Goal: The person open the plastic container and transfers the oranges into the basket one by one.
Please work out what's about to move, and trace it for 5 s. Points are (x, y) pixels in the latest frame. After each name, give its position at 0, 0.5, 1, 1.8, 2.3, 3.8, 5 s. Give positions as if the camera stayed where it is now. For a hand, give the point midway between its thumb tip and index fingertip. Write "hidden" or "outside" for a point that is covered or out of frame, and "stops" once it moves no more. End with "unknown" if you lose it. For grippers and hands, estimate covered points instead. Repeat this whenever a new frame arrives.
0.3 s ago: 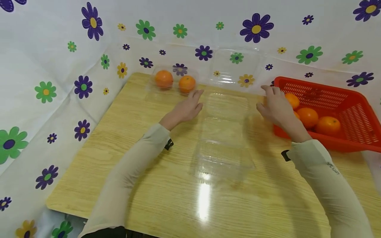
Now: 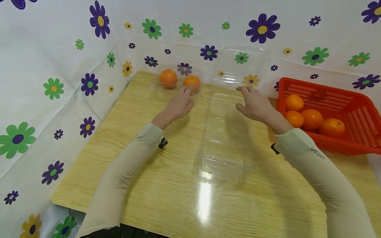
left hand: (187, 95) (162, 87) (157, 86) (158, 85) (158, 86) (157, 84) (152, 87)
right hand: (228, 98) (204, 105) (192, 103) (189, 95) (188, 92) stops

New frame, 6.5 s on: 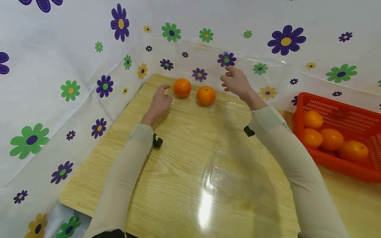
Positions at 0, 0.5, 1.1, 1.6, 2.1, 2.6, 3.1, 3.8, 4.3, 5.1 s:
orange: (206, 96) (206, 96) (206, 96) (206, 96) (200, 93) (196, 95) (194, 95) (216, 86) (269, 95) (321, 124)
left hand: (166, 93) (166, 93) (169, 91) (168, 91) (167, 91) (168, 91) (167, 91) (165, 91) (159, 89) (153, 93)
right hand: (216, 75) (223, 94) (219, 96) (205, 94) (194, 96) (191, 98) (188, 98) (208, 89) (254, 93) (306, 118)

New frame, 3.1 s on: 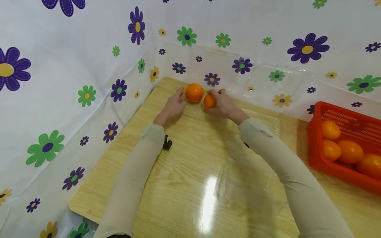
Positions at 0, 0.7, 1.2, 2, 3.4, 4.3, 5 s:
orange: (211, 101) (235, 93) (289, 103) (343, 135) (380, 149) outside outside
left hand: (179, 95) (177, 95) (171, 93) (166, 97) (180, 96) stops
right hand: (200, 102) (223, 95) (273, 101) (327, 129) (361, 139) outside (369, 127)

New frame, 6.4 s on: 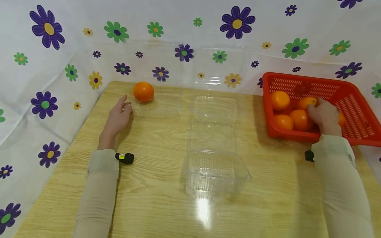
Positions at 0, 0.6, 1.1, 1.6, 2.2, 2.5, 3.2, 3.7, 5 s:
orange: (143, 92) (143, 92) (143, 92) (143, 92) (143, 92) (143, 92) (145, 92) (153, 99) (166, 72)
right hand: (300, 103) (298, 106) (300, 99) (284, 66) (170, 75) (141, 93) (132, 99) (140, 104) (154, 81)

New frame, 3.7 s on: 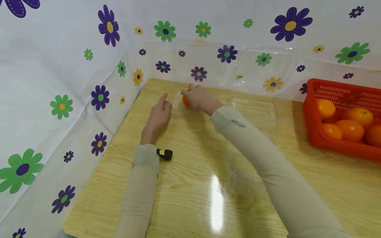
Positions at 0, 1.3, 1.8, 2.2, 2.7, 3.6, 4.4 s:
orange: (189, 99) (207, 72) (240, 59) (283, 53) (329, 61) (349, 100) (338, 111)
right hand: (179, 102) (198, 81) (229, 67) (268, 60) (311, 65) (330, 101) (325, 110)

